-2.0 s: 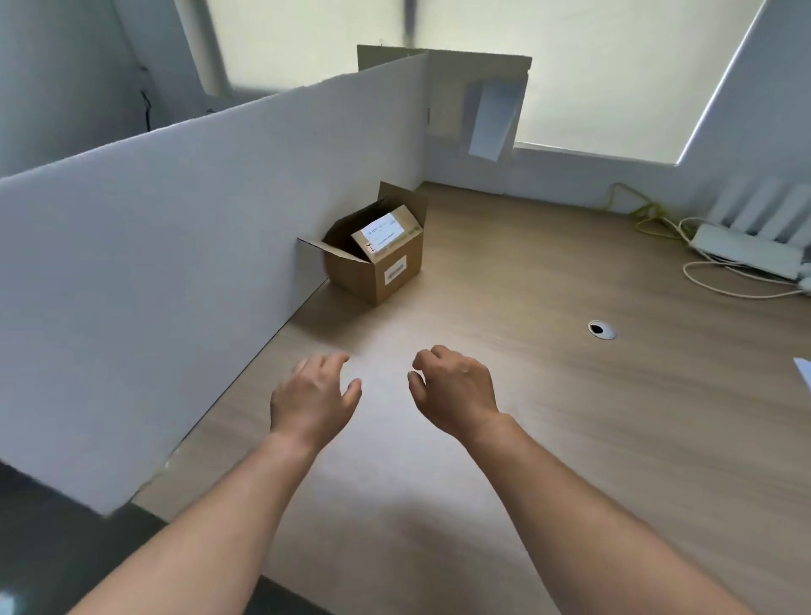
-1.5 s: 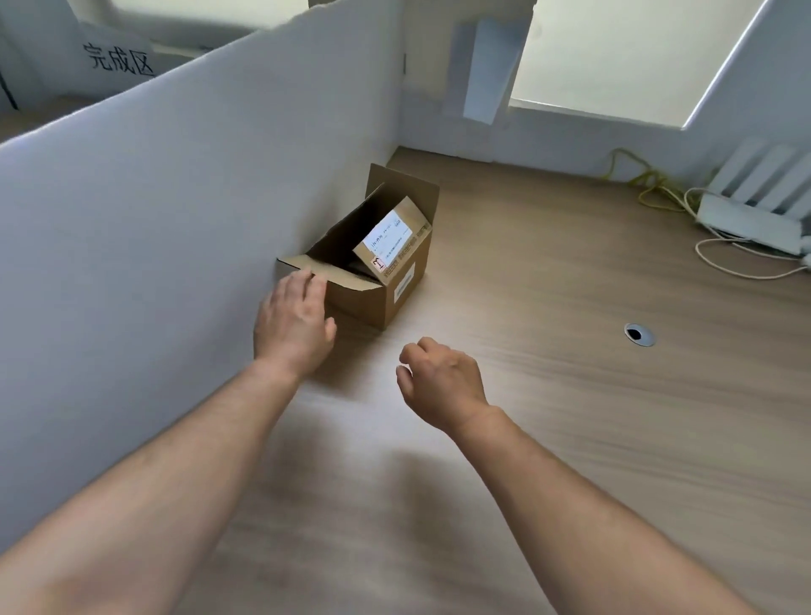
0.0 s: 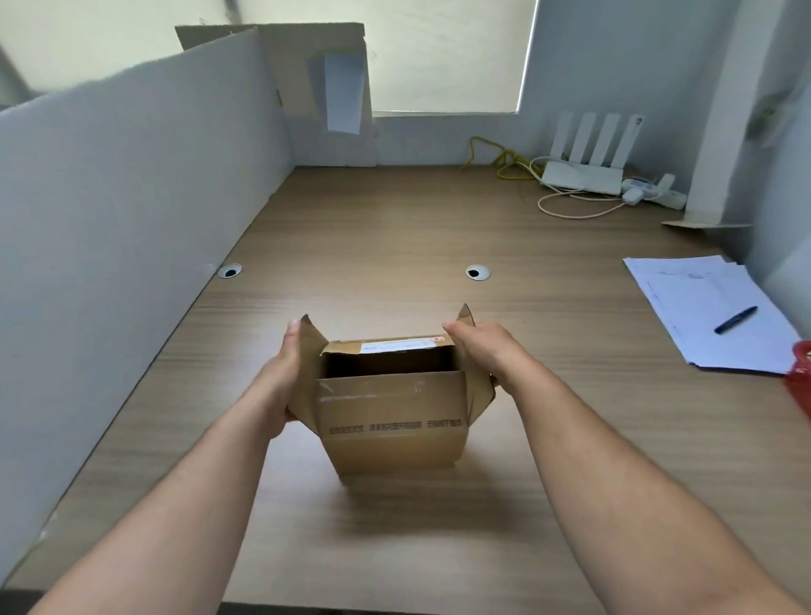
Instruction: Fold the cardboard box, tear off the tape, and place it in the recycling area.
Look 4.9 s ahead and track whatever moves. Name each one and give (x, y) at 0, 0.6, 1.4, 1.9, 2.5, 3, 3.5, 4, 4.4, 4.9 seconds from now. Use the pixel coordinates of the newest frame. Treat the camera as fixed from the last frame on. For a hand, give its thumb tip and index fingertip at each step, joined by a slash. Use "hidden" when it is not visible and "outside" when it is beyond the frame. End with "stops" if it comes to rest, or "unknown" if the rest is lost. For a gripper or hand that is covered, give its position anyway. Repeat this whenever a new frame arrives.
brown cardboard box: (390, 403) (379, 346) (335, 343) (336, 417) (336, 407) (313, 456) (311, 458) (313, 446) (318, 424) (323, 416)
clear packing tape: hidden hidden (345, 292) (389, 387) (371, 469) (371, 469) (371, 469) (371, 469) (371, 469) (383, 383)
left hand: (294, 318)/(321, 359) (258, 296)/(323, 337) (291, 309)/(317, 273) (356, 389)/(364, 359) (383, 374)/(365, 341) (354, 434)/(330, 394) (351, 430)/(329, 393) (359, 422)/(335, 386) (363, 394)/(341, 346) (365, 385)/(345, 340)
right hand: (447, 326)/(451, 348) (480, 272)/(447, 324) (397, 372)/(373, 375) (426, 434)/(430, 435) (419, 348)/(412, 355) (391, 364)/(369, 370) (381, 366)/(368, 366) (381, 356)/(381, 360) (400, 322)/(414, 343) (401, 344)/(405, 354)

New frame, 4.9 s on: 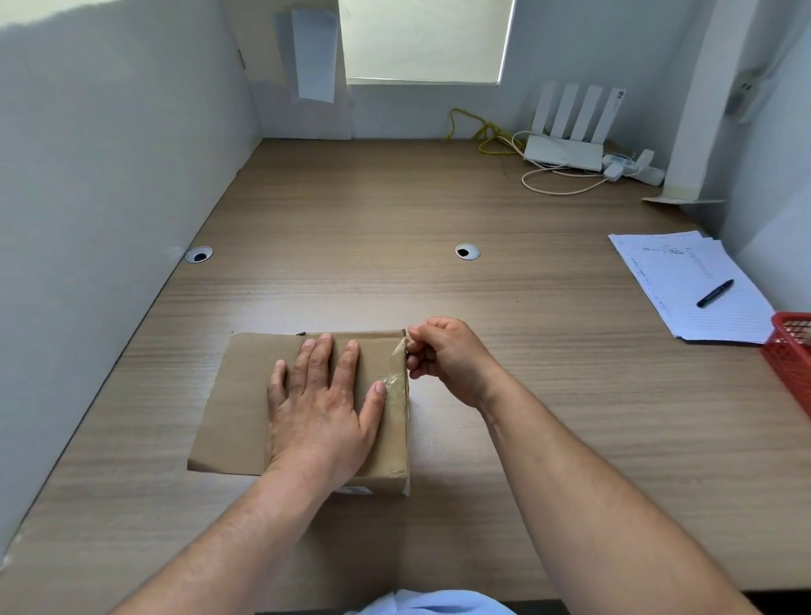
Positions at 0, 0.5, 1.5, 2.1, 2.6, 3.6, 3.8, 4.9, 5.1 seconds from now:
brown cardboard box: (322, 410) (327, 400) (344, 395) (347, 378) (346, 380) (344, 379) (343, 378) (347, 363) (348, 357)
clear packing tape: (395, 374) (400, 367) (403, 356) (410, 349) (406, 351) (418, 349) (411, 355) (410, 301) (410, 301)
left hand: (376, 378)/(347, 329) (381, 366)/(355, 322) (387, 440)/(372, 331) (393, 402)/(374, 312) (393, 421)/(374, 324) (393, 412)/(377, 318) (394, 411)/(376, 316) (391, 359)/(371, 291) (392, 335)/(369, 278)
right hand: (407, 330)/(414, 342) (411, 341)/(407, 325) (437, 334)/(433, 332) (451, 344)/(435, 345) (412, 329)/(406, 307) (443, 316)/(427, 306) (419, 298)/(447, 329) (432, 326)/(433, 324) (421, 346)/(434, 329)

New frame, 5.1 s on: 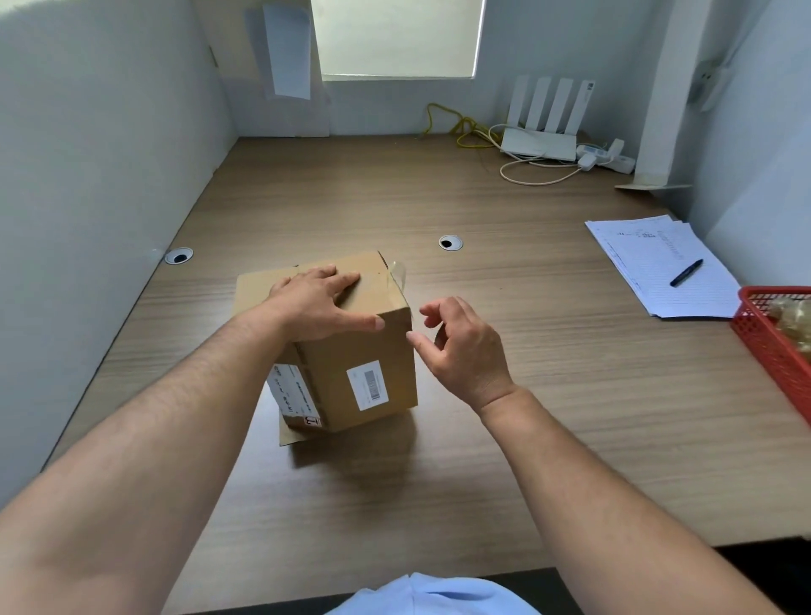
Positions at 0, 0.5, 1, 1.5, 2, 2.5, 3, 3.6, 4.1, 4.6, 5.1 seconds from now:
brown cardboard box: (340, 346) (340, 342) (334, 349) (333, 356) (331, 358) (332, 359) (333, 359) (354, 324) (389, 371) (414, 404) (416, 403)
clear packing tape: (398, 278) (395, 275) (394, 301) (401, 317) (403, 316) (396, 316) (398, 304) (353, 256) (338, 346) (360, 391) (365, 388)
left hand: (383, 321)/(357, 268) (382, 316)/(355, 267) (368, 348)/(356, 281) (377, 376)/(363, 297) (375, 375)/(361, 300) (377, 378)/(361, 302) (377, 382)/(362, 304) (391, 354)/(336, 273) (384, 441)/(308, 321) (389, 479)/(335, 363) (396, 475)/(345, 367)
right hand: (411, 331)/(424, 313) (417, 302)/(418, 306) (408, 312)/(409, 311) (397, 332)/(403, 330) (416, 310)/(429, 292) (392, 323)/(400, 321) (391, 289)/(398, 317) (357, 255)/(359, 261) (355, 337)/(346, 349) (380, 372)/(377, 374) (386, 376)/(376, 378)

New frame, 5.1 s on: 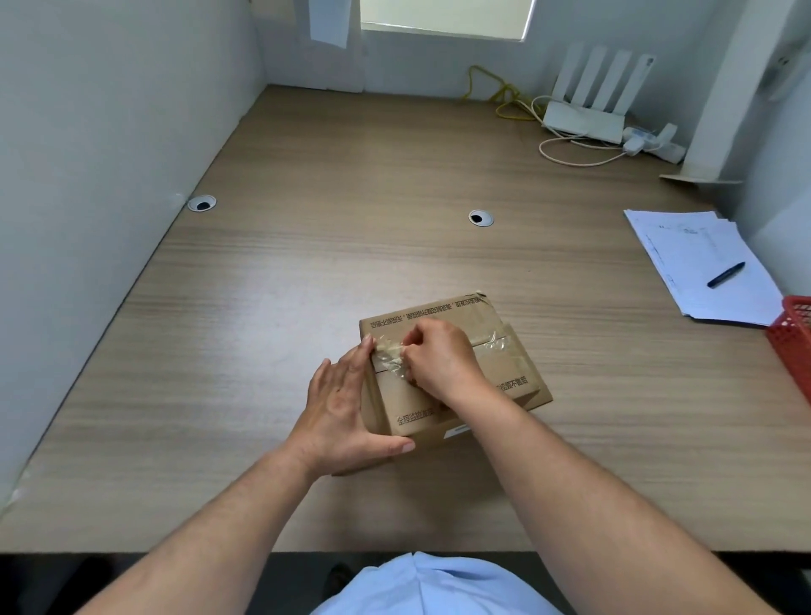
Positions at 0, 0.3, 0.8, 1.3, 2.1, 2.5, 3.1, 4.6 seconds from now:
brown cardboard box: (441, 378) (442, 380) (444, 381) (443, 376) (439, 374) (435, 371) (425, 376) (408, 368)
clear packing tape: (392, 356) (413, 351) (411, 350) (422, 351) (436, 344) (443, 342) (469, 345) (466, 334)
left hand: (415, 447)/(371, 333) (414, 445)/(384, 343) (426, 438)/(384, 338) (433, 437)/(387, 337) (432, 424)/(406, 339) (426, 423)/(404, 340) (401, 428)/(394, 337) (468, 421)/(430, 314)
right hand: (410, 347)/(400, 348) (432, 341)/(426, 339) (401, 355)/(421, 336) (447, 337)/(443, 319) (447, 333)/(453, 318) (456, 325)/(460, 324) (490, 327)/(502, 315) (464, 334)/(479, 324)

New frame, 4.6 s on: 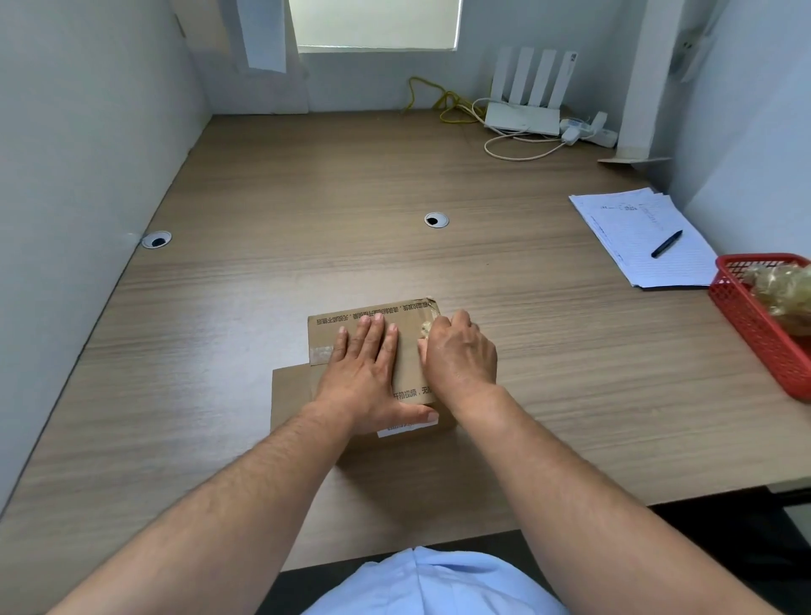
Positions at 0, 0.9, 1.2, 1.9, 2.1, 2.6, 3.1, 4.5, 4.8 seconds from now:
brown cardboard box: (376, 372) (375, 374) (359, 386) (343, 408) (335, 409) (317, 376) (319, 391) stops
clear packing tape: (427, 331) (437, 337) (426, 359) (400, 391) stops
left hand: (439, 413)/(392, 317) (436, 411)/(388, 317) (412, 429)/(367, 327) (382, 455)/(360, 355) (366, 484)/(343, 365) (374, 402)/(307, 320) (374, 408)/(311, 335) (372, 409)/(314, 335) (374, 405)/(317, 329)
right hand: (426, 331)/(440, 319) (443, 325)/(449, 319) (431, 346)/(428, 360) (408, 336)/(400, 350) (395, 340)/(383, 359) (383, 287)/(367, 304) (392, 331)/(370, 324) stops

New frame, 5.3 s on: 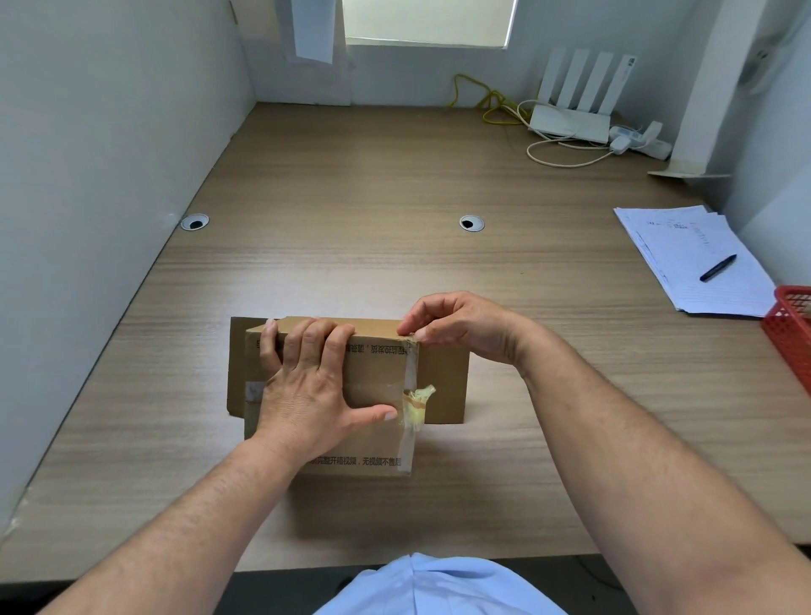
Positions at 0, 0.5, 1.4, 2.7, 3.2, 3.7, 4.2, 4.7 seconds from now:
brown cardboard box: (340, 391) (341, 391) (330, 396) (334, 360) stops
clear packing tape: (417, 403) (418, 403) (417, 426) (421, 399) stops
left hand: (402, 411)/(348, 329) (399, 410)/(348, 329) (394, 431)/(342, 349) (369, 394)/(366, 362) (371, 383)/(354, 342) (360, 375)/(358, 343) stops
right hand: (418, 340)/(400, 333) (418, 340)/(399, 333) (419, 351)/(412, 338) (424, 363)/(420, 376) (426, 385)/(422, 394) (414, 363)/(424, 366) (420, 354)/(418, 363) (415, 350)/(419, 362)

